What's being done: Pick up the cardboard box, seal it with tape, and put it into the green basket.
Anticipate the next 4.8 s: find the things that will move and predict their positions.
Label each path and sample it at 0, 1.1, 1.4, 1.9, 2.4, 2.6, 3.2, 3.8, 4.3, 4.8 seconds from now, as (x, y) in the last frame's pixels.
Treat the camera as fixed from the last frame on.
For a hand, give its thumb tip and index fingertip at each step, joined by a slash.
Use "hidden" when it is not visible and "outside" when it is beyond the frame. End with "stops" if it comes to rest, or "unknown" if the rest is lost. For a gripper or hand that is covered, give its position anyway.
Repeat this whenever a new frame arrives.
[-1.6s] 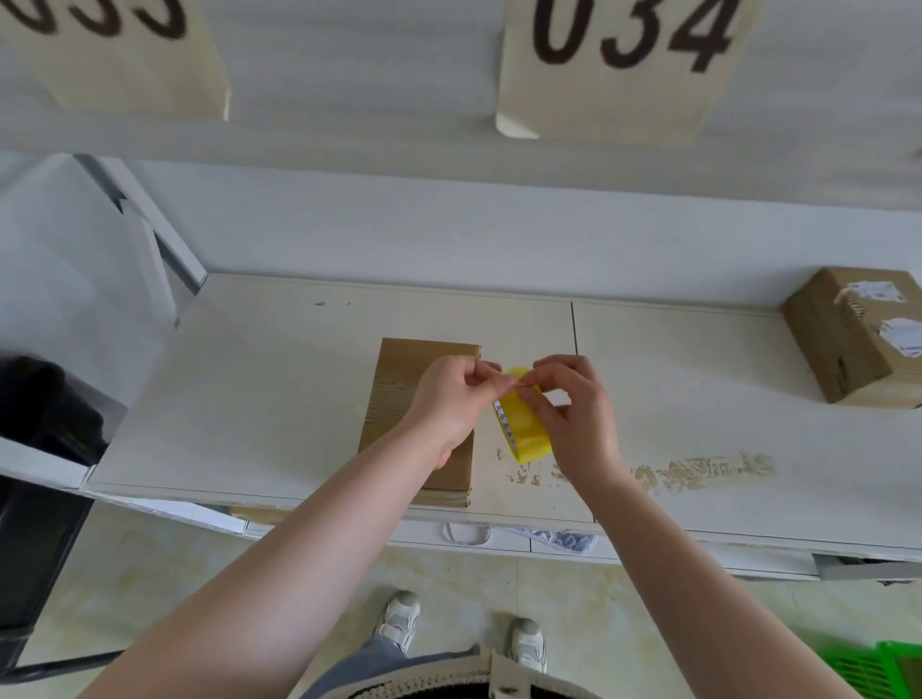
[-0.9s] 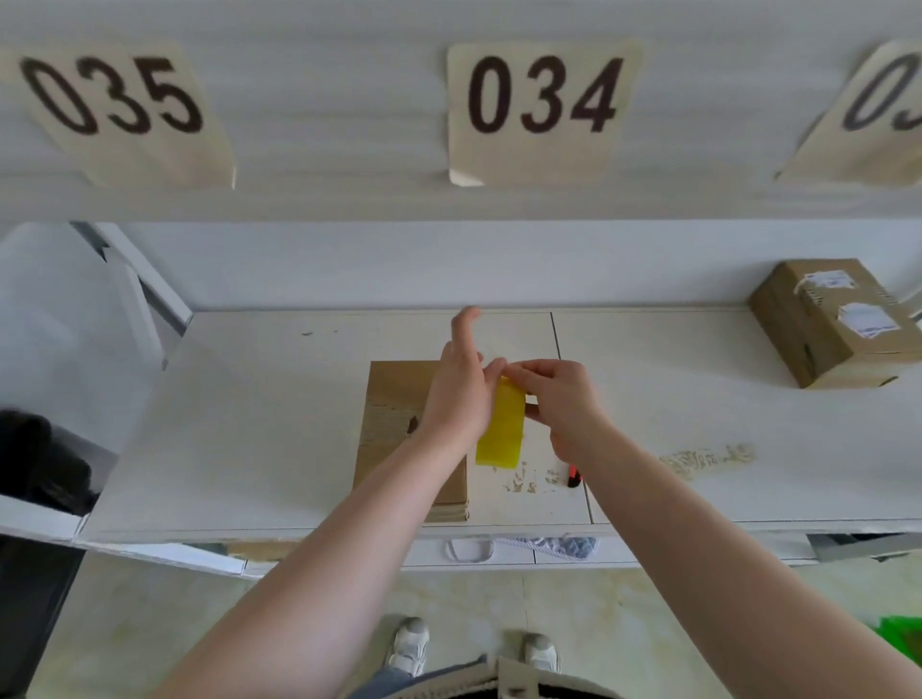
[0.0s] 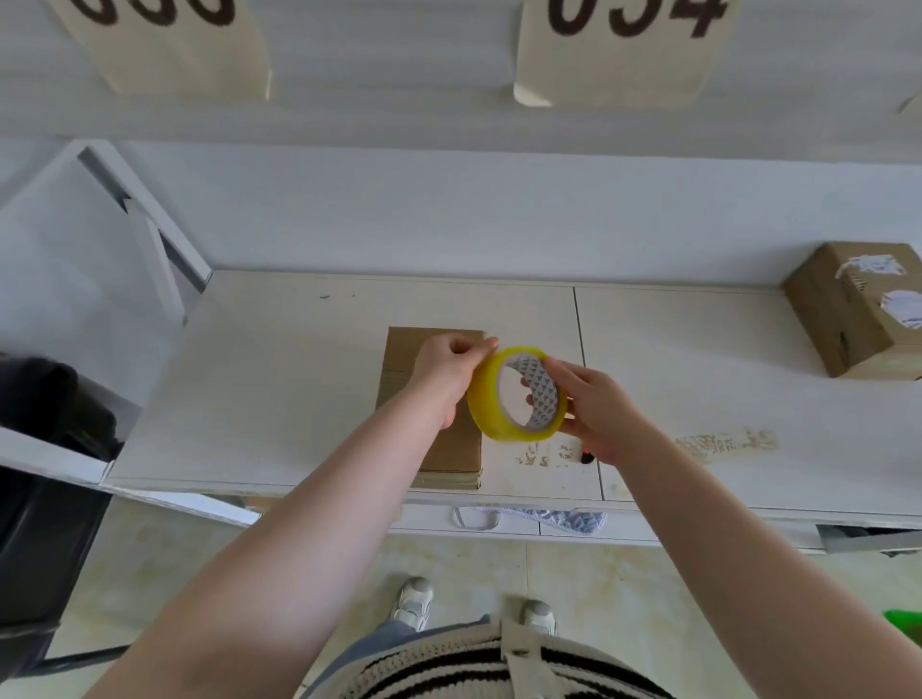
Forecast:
yellow tape roll: (517, 393) (553, 419) stops
left hand: (496, 333)/(482, 347) (407, 378)/(387, 362) (417, 381)/(388, 364) (455, 371)/(429, 323) (459, 373)/(430, 322) (453, 380)/(383, 344) (439, 361)/(436, 360) (424, 362)/(413, 324) (448, 362)/(437, 374) (441, 362)/(435, 370)
right hand: (546, 361)/(530, 367) (474, 389)/(474, 387) (476, 380)/(497, 382) (477, 382)/(471, 401) (476, 379)/(469, 401) (473, 376)/(464, 394) (438, 402)/(461, 369) (456, 399)/(459, 364) stops

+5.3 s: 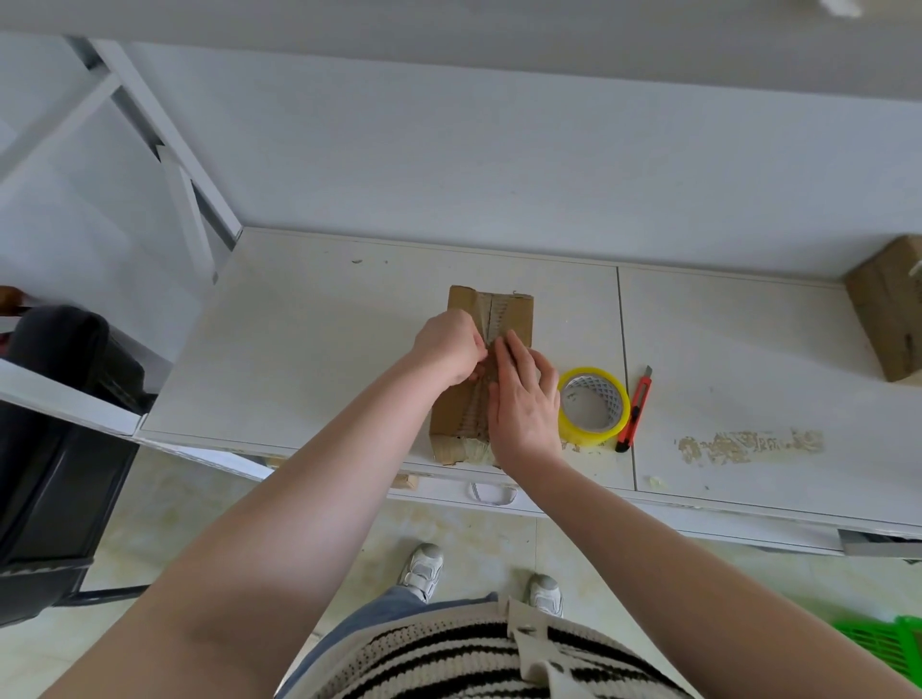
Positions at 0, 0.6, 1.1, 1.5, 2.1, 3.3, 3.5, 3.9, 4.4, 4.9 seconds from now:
yellow tape roll: (591, 405) (591, 405) (591, 405) (591, 405) (591, 405) (591, 405) (591, 405) (591, 405) (589, 401) (578, 333)
left hand: (481, 347)/(481, 356) (475, 364)/(463, 345) (476, 370)/(469, 349) (476, 371)/(461, 347) (475, 364)/(454, 336) (479, 346)/(454, 333) (484, 337)/(435, 308) (474, 331)/(448, 338) (489, 332)/(437, 313) (462, 310)/(434, 301)
right hand: (501, 382)/(504, 340) (501, 382)/(504, 341) (501, 380)/(504, 341) (501, 381)/(504, 341) (501, 380)/(504, 339) (502, 386)/(505, 340) (499, 383)/(500, 339) (497, 384)/(498, 340) (559, 412)/(575, 425) (598, 334)/(586, 338)

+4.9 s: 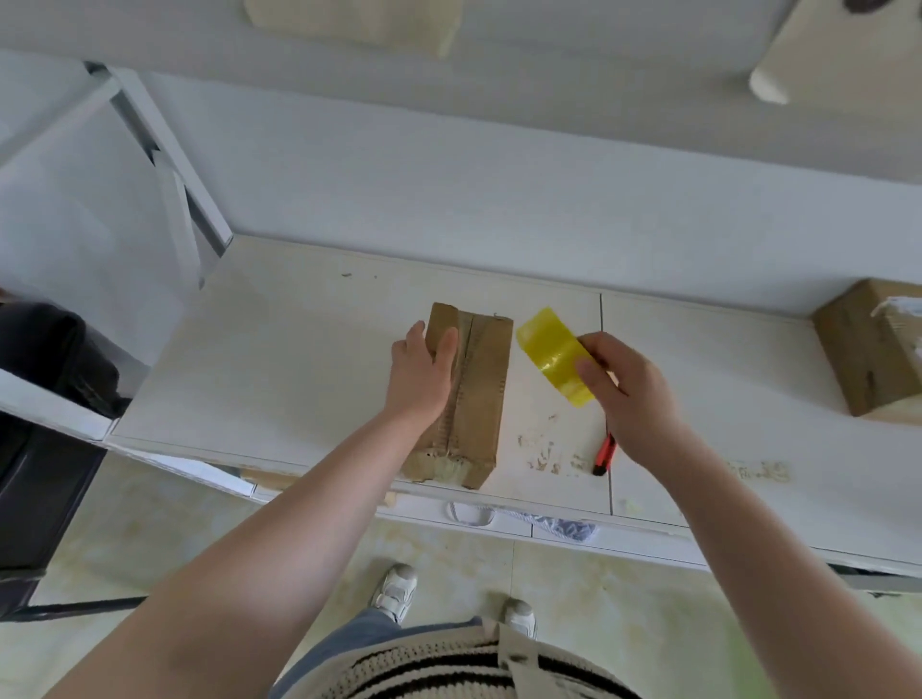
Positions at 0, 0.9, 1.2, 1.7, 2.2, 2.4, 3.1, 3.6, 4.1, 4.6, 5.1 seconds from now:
small brown cardboard box: (460, 396) (451, 396) (451, 396) (451, 396) (451, 396) (451, 396) (451, 393) (455, 393) (457, 394) (459, 396) (440, 391)
yellow tape roll: (559, 356) (500, 367) (525, 358) (500, 369) (522, 376) (520, 376) (518, 376) (555, 402) (546, 415) (543, 418) (535, 405)
left hand: (448, 328)/(420, 318) (465, 348)/(451, 361) (460, 330)/(443, 342) (394, 322)/(371, 338) (413, 360)/(398, 375) (416, 364)/(410, 378) (421, 349)/(410, 381) (421, 351)/(406, 390) (465, 368)/(413, 398) (466, 345)/(414, 322) (483, 361)/(398, 312)
right hand: (578, 358)/(567, 361) (508, 352)/(509, 359) (511, 332)/(537, 347) (460, 307)/(518, 341) (463, 334)/(503, 343) (464, 333)/(502, 336) (460, 333)/(503, 341) (499, 365)/(543, 382) (493, 375)/(540, 391) (496, 374)/(533, 397) (511, 352)/(543, 386)

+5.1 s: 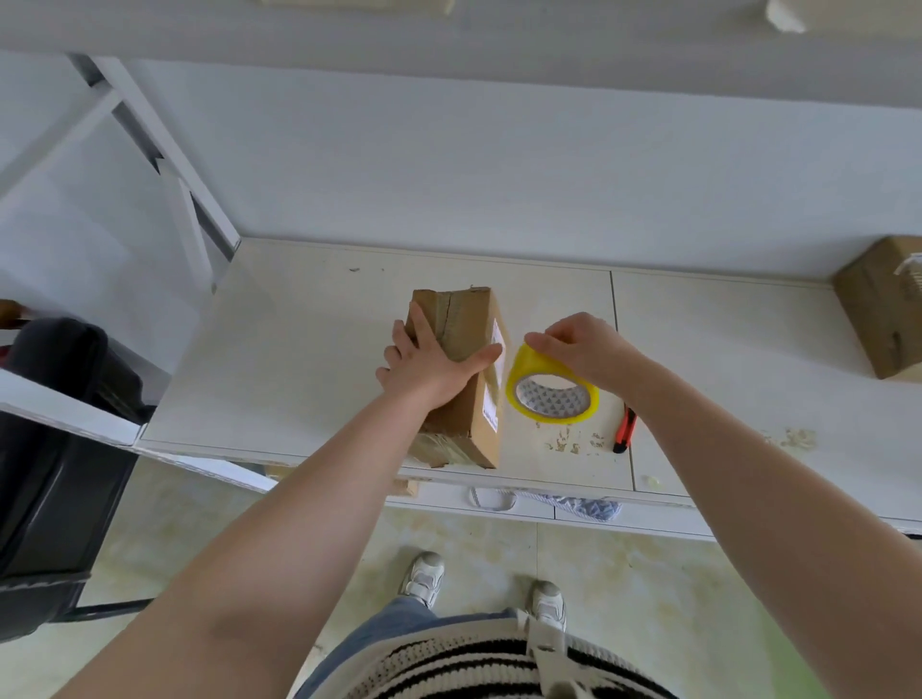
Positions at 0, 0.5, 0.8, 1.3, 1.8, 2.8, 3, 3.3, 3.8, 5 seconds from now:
small brown cardboard box: (455, 378) (468, 380) (465, 380) (470, 385) (471, 386) (497, 386) (489, 386) (474, 390) (472, 391) (478, 379)
yellow tape roll: (552, 385) (515, 361) (494, 365) (596, 374) (583, 400) (556, 375) (546, 367) (519, 368) (567, 396) (547, 372)
left hand: (497, 345)/(409, 302) (445, 349)/(429, 348) (442, 338)/(420, 339) (434, 354)/(450, 363) (452, 358)/(431, 341) (480, 334)/(448, 321) (495, 340)/(472, 325) (447, 351)/(450, 343) (443, 358)/(449, 344) (483, 336)/(443, 309)
right hand: (524, 334)/(558, 366) (481, 326)/(517, 342) (450, 327)/(496, 344) (538, 348)/(580, 357) (528, 376)/(575, 383) (493, 345)/(535, 337) (484, 339)/(533, 355) (463, 329)/(524, 336) (514, 368)/(549, 381) (512, 332)/(532, 357)

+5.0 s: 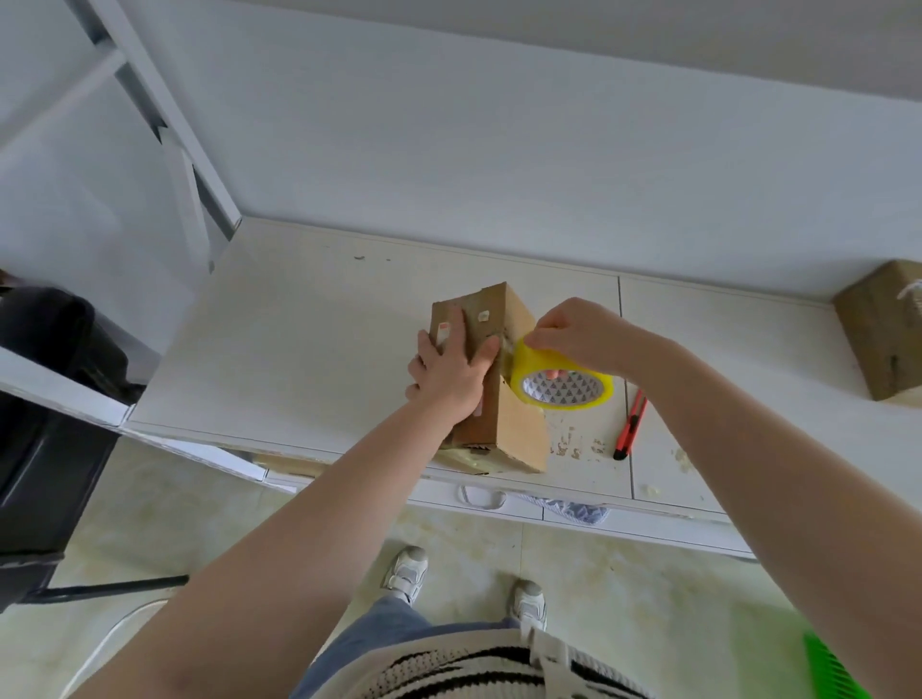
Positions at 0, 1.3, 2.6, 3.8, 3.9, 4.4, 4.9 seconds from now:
small brown cardboard box: (487, 379) (467, 394) (480, 387) (476, 383) stops
yellow tape roll: (560, 376) (576, 409) (575, 398) (594, 402) stops
red utility knife: (632, 419) (632, 419) (632, 419) (632, 419) (632, 419) (632, 419) (651, 421)
left hand: (494, 336)/(454, 305) (418, 355)/(424, 397) (522, 366)/(526, 312) (537, 373)/(510, 311) stops
right hand: (527, 333)/(546, 360) (529, 375)/(564, 393) (543, 370)/(568, 391) (550, 381)/(585, 397) (549, 380)/(585, 396) (608, 343)/(617, 365) (654, 413)/(648, 422)

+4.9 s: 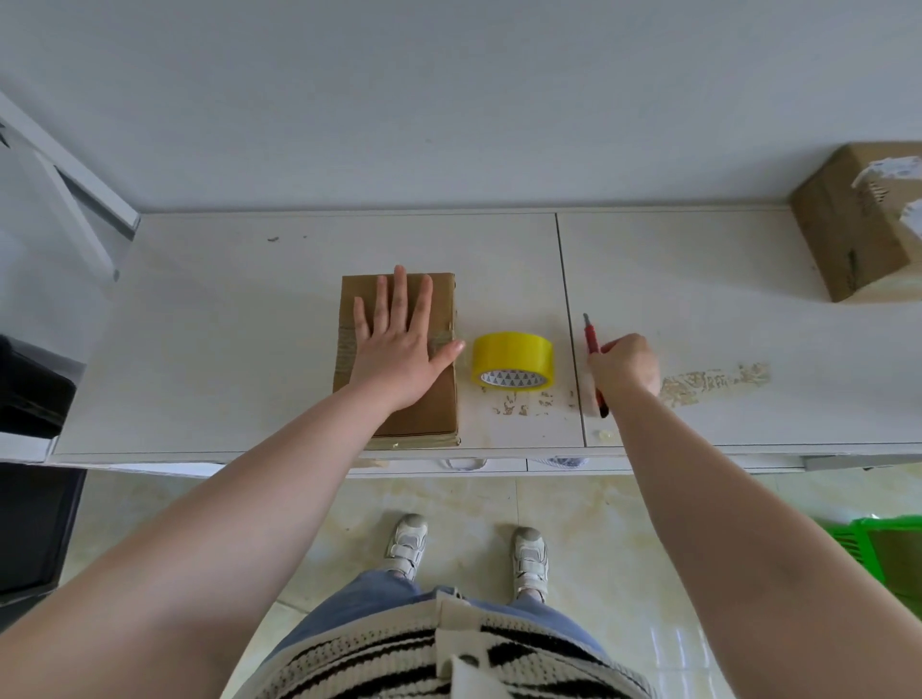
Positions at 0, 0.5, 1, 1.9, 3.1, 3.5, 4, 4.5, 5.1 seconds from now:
yellow tape roll: (513, 360) (513, 360) (513, 360) (513, 360) (531, 393) (509, 374) (503, 366) (497, 381) (509, 353)
red utility knife: (595, 365) (499, 352) (516, 382) (602, 377) stops
left hand: (459, 337)/(423, 274) (457, 341)/(421, 273) (457, 344)/(422, 273) (456, 344)/(423, 275) (491, 333)/(477, 312) (490, 326)/(483, 332) (489, 323)/(481, 334) (482, 307)/(459, 263) (473, 286)/(487, 309)
right hand: (600, 355)/(595, 365) (488, 333)/(498, 346) (493, 366)/(502, 355) (613, 365)/(604, 363) (518, 345)/(519, 350) (503, 335)/(516, 295) (506, 334)/(510, 309) (492, 327)/(492, 332) (550, 325)/(533, 330)

